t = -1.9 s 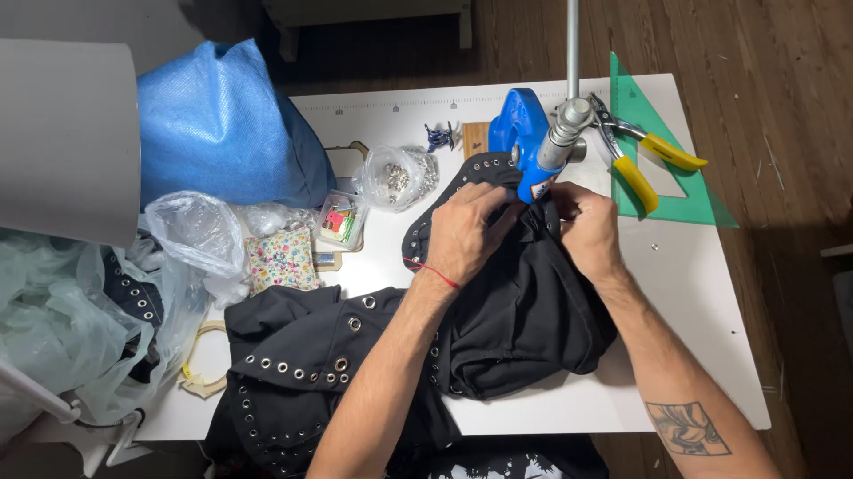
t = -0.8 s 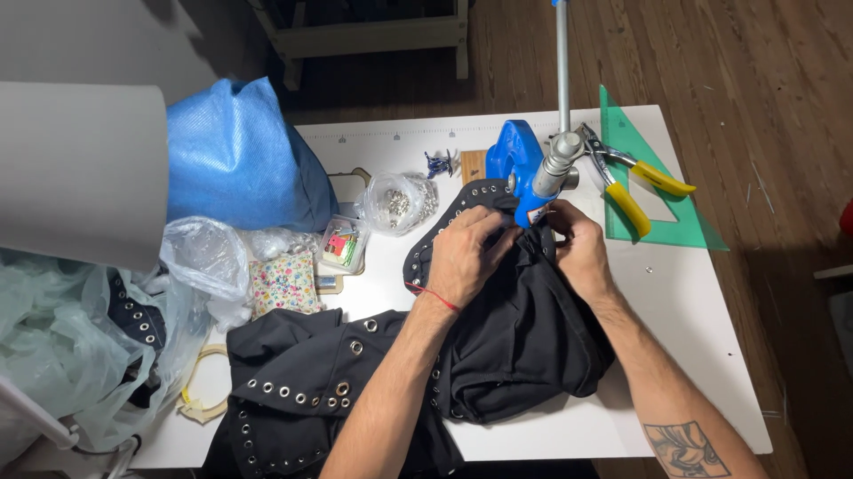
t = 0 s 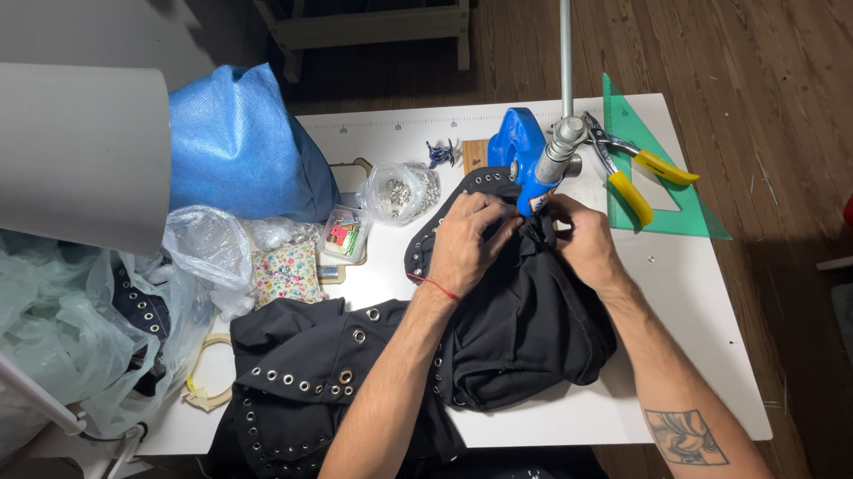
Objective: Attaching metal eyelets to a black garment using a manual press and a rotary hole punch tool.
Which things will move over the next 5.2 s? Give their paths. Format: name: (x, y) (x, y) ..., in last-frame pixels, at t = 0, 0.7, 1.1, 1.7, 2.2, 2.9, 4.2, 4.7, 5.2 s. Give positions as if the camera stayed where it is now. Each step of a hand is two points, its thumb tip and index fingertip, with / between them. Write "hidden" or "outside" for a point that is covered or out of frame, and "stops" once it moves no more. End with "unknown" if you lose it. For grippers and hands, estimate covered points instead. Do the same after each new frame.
black garment with eyelets: (490, 323) (489, 323) (493, 318) (494, 320) (452, 344) (487, 338) (490, 335) stops
left hand: (517, 222)/(513, 218) (500, 209)/(501, 186) (494, 202)/(479, 178) (497, 234)/(475, 189) (585, 315)/(555, 258) (500, 226)/(498, 233) (499, 243)/(498, 240) (497, 240)/(496, 236) (496, 234)/(492, 236)
right hand: (527, 233)/(531, 206) (540, 239)/(542, 214) (540, 240)/(541, 222) (523, 219)/(541, 200) (538, 221)/(537, 212) (520, 231)/(537, 214) (519, 231)/(537, 212) (543, 215)/(536, 200) (527, 217)/(534, 207)

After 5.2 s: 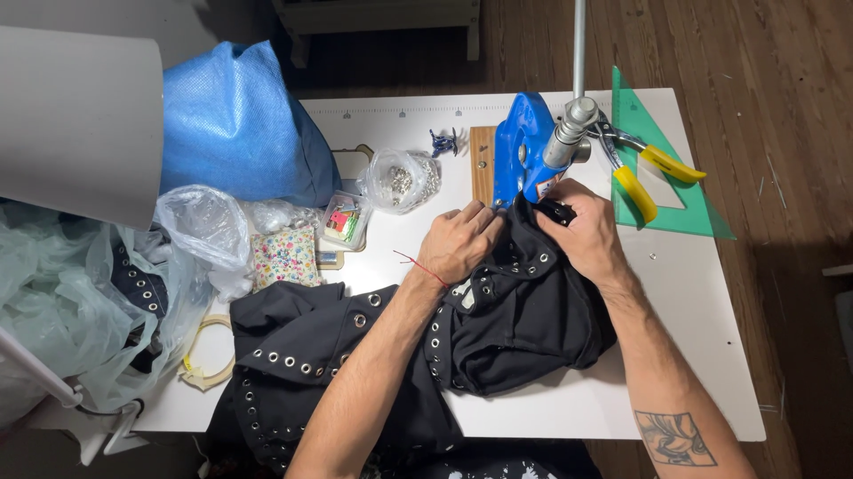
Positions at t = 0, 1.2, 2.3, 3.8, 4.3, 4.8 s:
left hand: (497, 225)/(493, 227) (456, 196)/(459, 164) (507, 216)/(518, 195) (533, 219)/(515, 202) (523, 223)/(522, 214) (519, 224)/(521, 217)
right hand: (529, 209)/(537, 199) (556, 186)/(560, 181) (539, 224)/(528, 208) (652, 257)/(657, 253) (656, 263)/(656, 267) (652, 270)/(648, 265)

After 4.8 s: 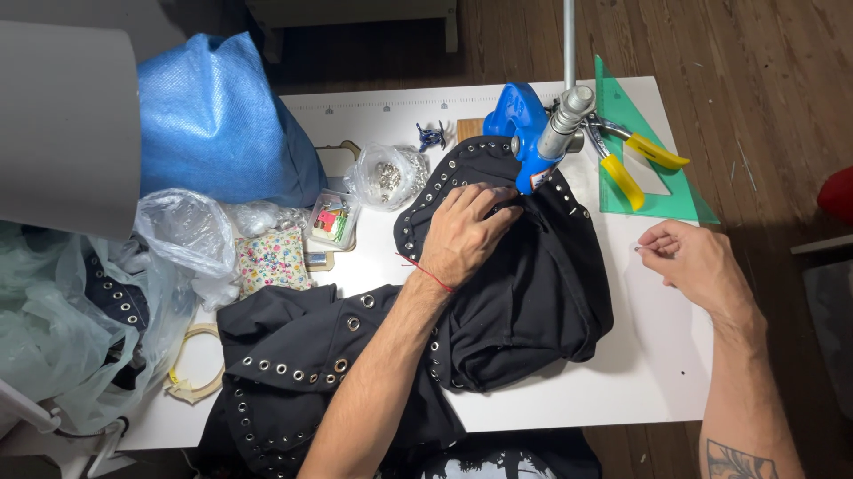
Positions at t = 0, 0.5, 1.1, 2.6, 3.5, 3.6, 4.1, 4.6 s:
small metal eyelet washer: (637, 247) (553, 202) (527, 194) stops
right hand: (644, 256)/(639, 252) (559, 205)/(564, 189) (532, 191)/(541, 181) (528, 195)/(529, 189) (535, 193)/(539, 188) (531, 195)/(536, 188) stops

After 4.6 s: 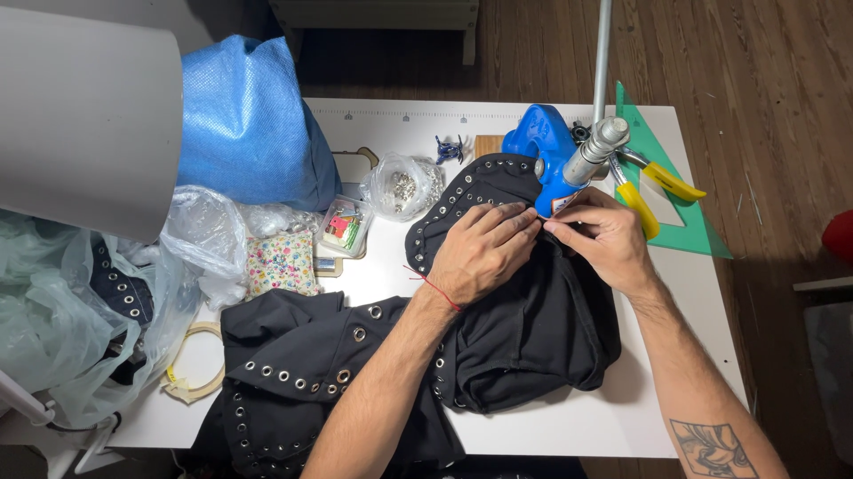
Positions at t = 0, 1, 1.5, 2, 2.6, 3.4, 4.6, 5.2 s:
right hand: (550, 221)/(548, 217) (546, 218)/(556, 216) (542, 217)/(549, 211) (544, 223)/(549, 217) (549, 223)/(552, 217) (597, 143)/(588, 131) (528, 221)/(550, 185) (529, 223)/(544, 198)

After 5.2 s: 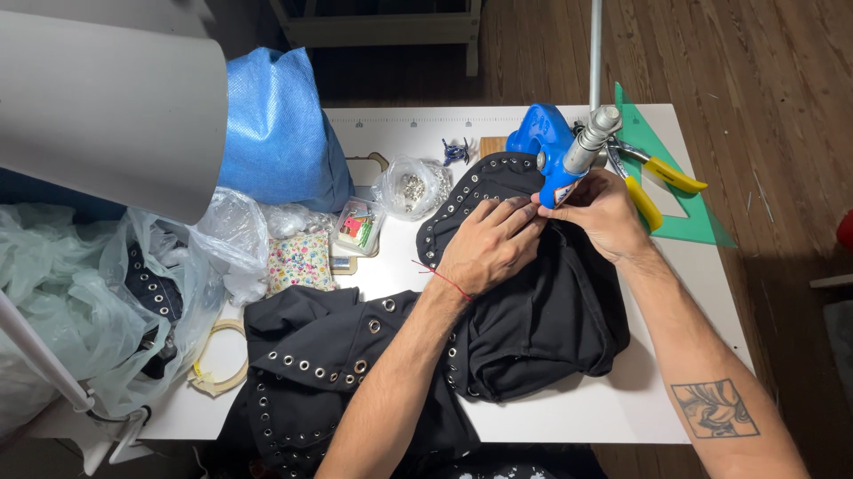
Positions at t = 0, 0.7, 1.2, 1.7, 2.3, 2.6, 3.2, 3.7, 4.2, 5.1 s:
black garment with eyelets: (505, 321) (505, 317) (507, 316) (508, 318) (508, 319) (510, 314) (510, 318) (513, 316) (512, 317) (494, 350)
metal press lever with blue grip: (596, 44) (596, 44) (631, 51) (689, 63) (703, 119) (680, 180) (675, 44) (596, 79) stops
left hand: (540, 234)/(540, 226) (539, 232)/(540, 225) (537, 234)/(544, 216) (538, 237)/(545, 217) (539, 242)/(546, 219) (541, 239)/(546, 216) (540, 239)/(545, 218) (542, 236)/(546, 222) (542, 231)/(544, 222) (519, 336)/(481, 378)
right hand: (535, 215)/(549, 190) (582, 115)/(561, 108) unknown

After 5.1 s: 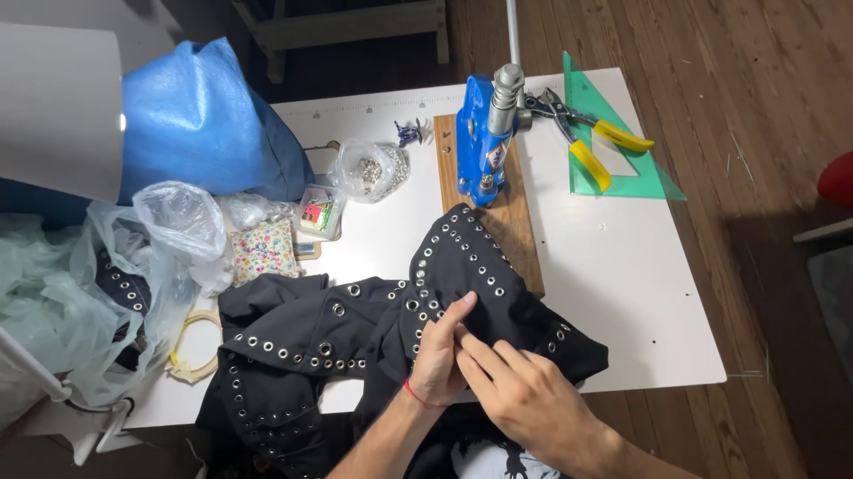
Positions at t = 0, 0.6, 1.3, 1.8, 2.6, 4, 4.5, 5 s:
black garment with eyelets: (446, 309) (453, 312) (426, 328) (423, 328) (423, 331) (417, 366) (408, 352) (402, 352)
small silver eyelet: hidden hidden hidden hidden hidden (481, 418) (492, 411) (463, 390)
left hand: (473, 295)/(439, 338) (426, 311)/(471, 303) (449, 374)/(447, 394) (440, 391)/(435, 389) (451, 404)/(444, 394) (443, 439)/(450, 391) (460, 405)/(424, 366) (476, 415)/(461, 390)
right hand: (486, 359)/(465, 346) (476, 388)/(471, 361) (447, 278)/(454, 278) (371, 168)/(362, 173) (385, 177)/(374, 186) (490, 434)/(484, 427) (501, 421)/(496, 411) (468, 393)/(468, 389)

